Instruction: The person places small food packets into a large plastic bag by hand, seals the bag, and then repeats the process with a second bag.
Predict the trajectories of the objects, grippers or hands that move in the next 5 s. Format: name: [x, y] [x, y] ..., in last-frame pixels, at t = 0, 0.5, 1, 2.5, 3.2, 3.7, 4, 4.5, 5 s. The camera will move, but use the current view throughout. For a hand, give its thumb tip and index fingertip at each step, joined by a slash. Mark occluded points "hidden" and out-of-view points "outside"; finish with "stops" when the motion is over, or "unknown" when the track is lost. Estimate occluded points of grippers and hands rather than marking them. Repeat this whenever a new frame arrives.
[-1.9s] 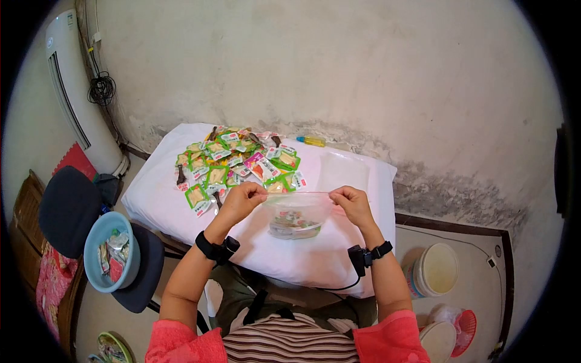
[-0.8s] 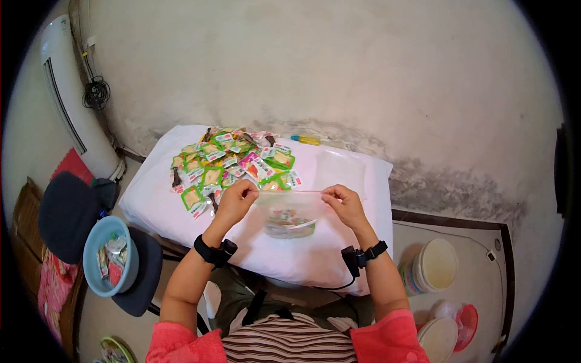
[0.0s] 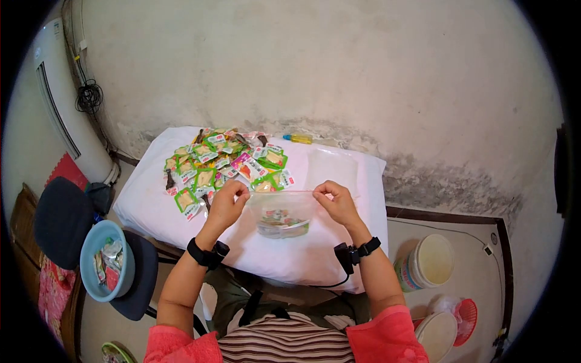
clear zip bag filled with snack packets: [282, 215] [286, 221] [283, 214] [286, 240] [233, 209] [89, 251] [115, 260] [112, 258] [110, 257]
left hand: [248, 195]/[245, 193] [305, 196]/[300, 194] [255, 193]/[254, 193] [283, 261]/[289, 244] [224, 217]/[225, 211] [85, 259]/[87, 255] [108, 267]/[109, 267] [110, 276]/[106, 274] [197, 197]/[201, 199]
right hand: [316, 193]/[317, 193] [314, 192]/[313, 191] [313, 188]/[315, 187] [307, 242]/[308, 242] [278, 193]/[277, 188] [247, 217]/[244, 218] [254, 225]/[252, 226] [277, 235]/[276, 234] [344, 197]/[345, 193]

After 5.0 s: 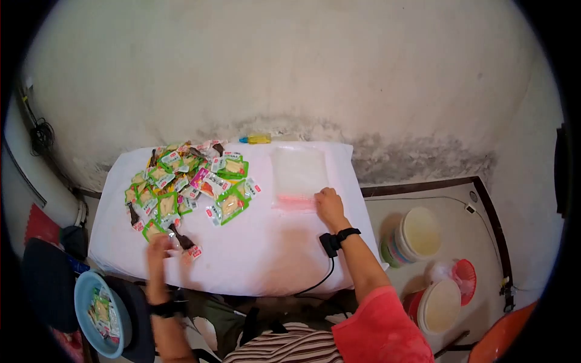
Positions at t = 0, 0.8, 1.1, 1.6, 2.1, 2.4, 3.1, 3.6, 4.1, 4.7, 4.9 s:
clear zip bag with red seal: [300, 177] [299, 174] [300, 174] [298, 176] [233, 204] [218, 210] [213, 227] [213, 232] [220, 238] [229, 239] [229, 239]
green snack packet: [227, 208] [230, 207] [230, 219] [249, 248] [252, 243] [252, 243] [244, 251] [243, 255] [279, 247] [303, 246] [303, 247]
left hand: [163, 235]/[168, 236] [229, 216]/[219, 200] [223, 220]/[218, 218] [241, 255]/[235, 248] [251, 229]/[221, 218] [222, 231]/[220, 225] [218, 250]/[217, 244] [224, 271]/[213, 257] [227, 265]/[226, 263] [245, 267]/[241, 264] [243, 265]/[240, 265]
right hand: [318, 196]/[318, 192] [314, 196]/[316, 196] [313, 196]/[314, 195] [301, 199]/[303, 199] [261, 218]/[264, 217] [236, 242]/[237, 242] [256, 246]/[261, 233] [257, 242]/[261, 232] [293, 223]/[292, 222] [307, 258]/[317, 233] [312, 251]/[318, 237]

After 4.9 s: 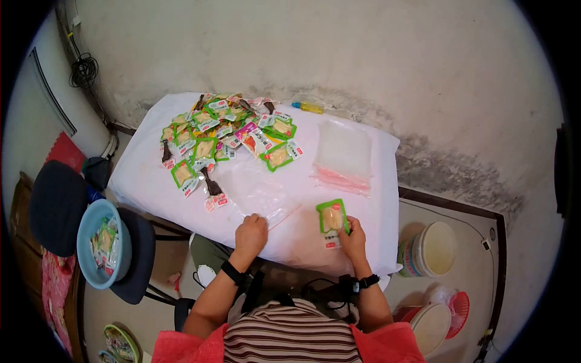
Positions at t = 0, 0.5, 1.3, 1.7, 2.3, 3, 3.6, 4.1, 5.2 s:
clear zip bag with red seal: [260, 195] [263, 198] [272, 213] [270, 210] [283, 212] [277, 211] [286, 207] [271, 214] [277, 218]
green snack packet: [332, 221] [296, 236] [278, 209] [278, 209] [292, 219] [289, 220] [298, 204] [284, 211] [284, 194]
left hand: [266, 224]/[263, 224] [262, 221]/[261, 221] [289, 249]/[289, 233] [286, 246]/[283, 227] [281, 249]/[282, 231] [281, 243]/[287, 226] [284, 229]/[287, 211] [281, 235]/[282, 219] [283, 269]/[289, 258]
right hand: [337, 230]/[347, 218] [309, 232]/[308, 225] [304, 213]/[303, 202] [301, 210]/[300, 208] [308, 238]/[308, 238] [299, 247]/[299, 243] [301, 244]/[303, 240] [296, 241]/[298, 238] [312, 226]/[311, 224]

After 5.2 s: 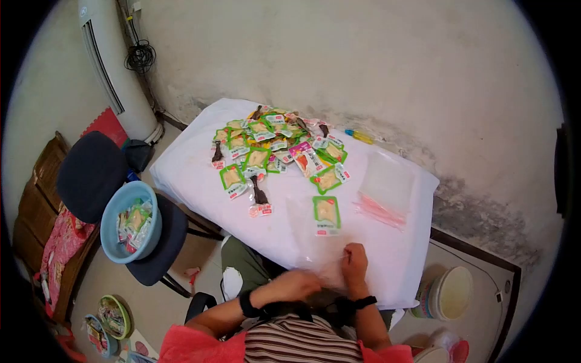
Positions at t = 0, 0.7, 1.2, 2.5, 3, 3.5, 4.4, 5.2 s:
clear zip bag with red seal: [317, 236] [319, 239] [335, 246] [321, 233] [321, 232] [326, 237] stops
clear packet with dark snack: [260, 195] [275, 201] [381, 269] [308, 229] stops
pink and white snack packet: [308, 160] [308, 160] [308, 160] [308, 160] [308, 160] [308, 160] [320, 162] [343, 211]
left hand: [313, 284]/[321, 276] [273, 213]/[269, 204] [324, 265]/[324, 246] [315, 270]/[318, 263] [312, 249]/[318, 237] [293, 168]/[294, 172] [302, 162]/[304, 165] [321, 197]/[324, 192]
right hand: [347, 250]/[347, 247] [324, 258]/[326, 246] [386, 279]/[386, 272] [328, 253]/[323, 243] [332, 262]/[333, 250] [365, 256]/[363, 253] [371, 238]/[380, 223] [370, 236]/[386, 212]

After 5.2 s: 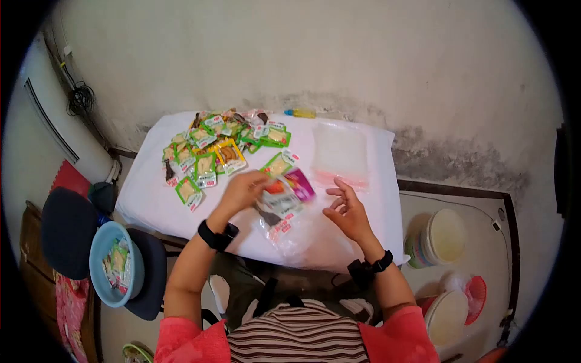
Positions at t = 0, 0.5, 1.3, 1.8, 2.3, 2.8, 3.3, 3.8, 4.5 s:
clear zip bag with red seal: [290, 225] [288, 222] [279, 218] [275, 215] [272, 215] [282, 224] [282, 224] [282, 224] [278, 219]
pink and white snack packet: [289, 192] [341, 260] [288, 213] [284, 206] [283, 201] stops
yellow snack packet: [231, 155] [231, 155] [231, 155] [231, 155] [231, 155] [227, 153] [265, 195] [325, 232] [313, 261]
left hand: [266, 184]/[268, 179] [300, 251]/[297, 235] [292, 244]/[293, 238] [290, 241]/[293, 233] [293, 241]/[294, 234] [238, 174]/[238, 166] [242, 195]/[241, 182] [317, 251]/[322, 243] [290, 248]/[290, 238]
right hand: [326, 209]/[336, 180] [357, 258]/[352, 257] [296, 228]/[292, 227] [299, 237]/[295, 226] [305, 223]/[297, 216] [338, 235]/[327, 232] [305, 224]/[301, 215] [336, 245]/[315, 243] [323, 261]/[318, 260]

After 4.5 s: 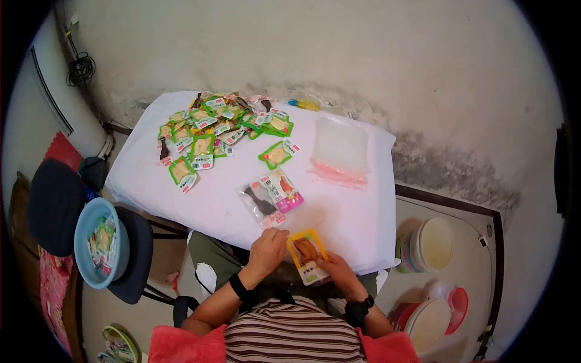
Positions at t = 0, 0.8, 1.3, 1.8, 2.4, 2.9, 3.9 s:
yellow snack packet: [309, 256] [258, 202] [255, 198] stops
green snack packet: [202, 151] [202, 151] [202, 151] [202, 147] [210, 158] [351, 226] [282, 207]
left hand: [285, 240]/[287, 230] [285, 238]/[288, 228] [282, 242]/[286, 234] [221, 163]/[210, 147] [199, 168]/[200, 160] [309, 240]/[303, 211] [286, 235]/[292, 224]
right hand: [317, 257]/[312, 255] [279, 217]/[278, 202] [292, 220]/[284, 208] [295, 229]/[283, 225] [308, 225]/[297, 221] [353, 233]/[352, 224] [296, 219]/[293, 214]

